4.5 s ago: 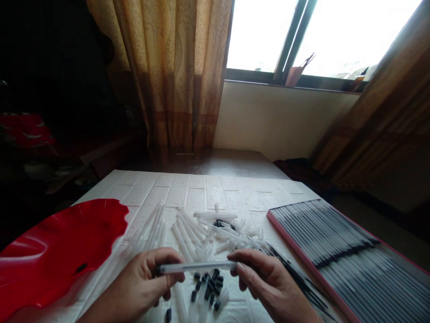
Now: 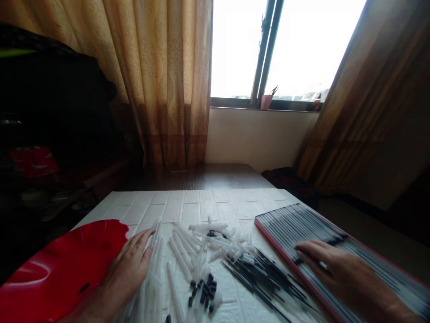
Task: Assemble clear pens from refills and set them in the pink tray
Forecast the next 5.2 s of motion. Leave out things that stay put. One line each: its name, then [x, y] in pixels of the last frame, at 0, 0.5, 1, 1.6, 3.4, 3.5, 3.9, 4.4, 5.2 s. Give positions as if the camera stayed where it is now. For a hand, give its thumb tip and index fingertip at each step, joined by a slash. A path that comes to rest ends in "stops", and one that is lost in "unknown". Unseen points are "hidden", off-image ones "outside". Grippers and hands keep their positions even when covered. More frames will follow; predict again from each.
bunch of clear pen barrels: [152, 274] [155, 284] [172, 289] [173, 284] stops
left hand: [150, 241]/[154, 232] [164, 255]/[165, 240] [175, 246]/[178, 234] [176, 273]/[181, 271] [123, 291]/[135, 284] [120, 295]/[135, 285] [141, 287]/[149, 285] [160, 250]/[162, 237] [160, 250]/[164, 242]
right hand: [298, 253]/[291, 254] [228, 268]/[229, 280] [225, 269]/[219, 276] [220, 278]/[214, 284] unknown

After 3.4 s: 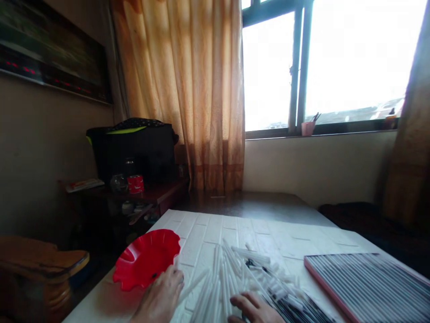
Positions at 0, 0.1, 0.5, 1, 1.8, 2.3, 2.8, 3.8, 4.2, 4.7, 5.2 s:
clear pen barrel: hidden hidden hidden hidden [206, 262] [233, 281] [230, 282] [233, 281] [235, 285] [230, 279] [232, 280]
left hand: [180, 284]/[187, 285] [178, 287]/[187, 286] [192, 285]/[197, 289] [205, 262]/[206, 251] [205, 262]/[207, 257] [240, 267]/[238, 284] [233, 271]/[235, 278] [238, 275]/[241, 291] [236, 279]/[244, 295] [232, 274]/[237, 284] [238, 279]/[240, 283]

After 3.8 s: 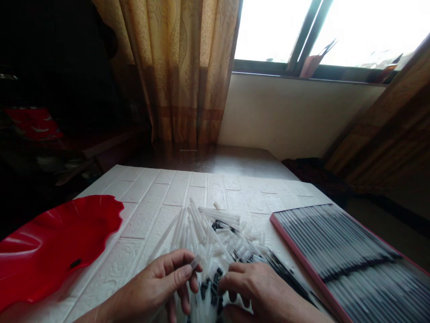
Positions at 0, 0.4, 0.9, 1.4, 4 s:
clear pen barrel: [191, 267] [193, 266] [188, 258] [190, 263] [185, 286]
left hand: [199, 266]/[201, 272] [196, 266]/[204, 269] [191, 259]/[197, 257] [197, 268]/[201, 260] [198, 285]/[216, 277]
right hand: [231, 310]/[221, 305] [239, 321]/outside [239, 263]/[234, 269] [242, 254]/[235, 261] [234, 285]/[218, 271]

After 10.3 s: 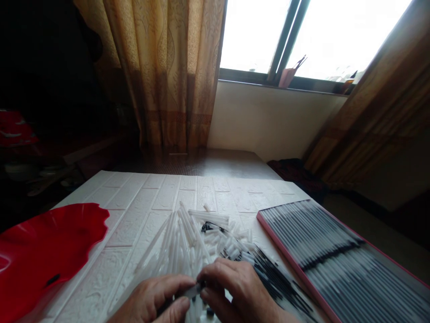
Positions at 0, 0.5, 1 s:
clear pen barrel: [187, 294] [180, 262] [176, 260]
right hand: [204, 290]/[199, 291] [216, 264]/[217, 271] [224, 288]/[220, 300]

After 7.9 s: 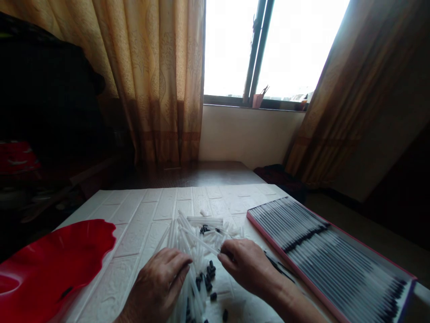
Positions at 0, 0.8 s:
left hand: [186, 263]/[193, 262] [193, 274]/[197, 263]
right hand: [223, 253]/[226, 264] [215, 237]/[211, 247]

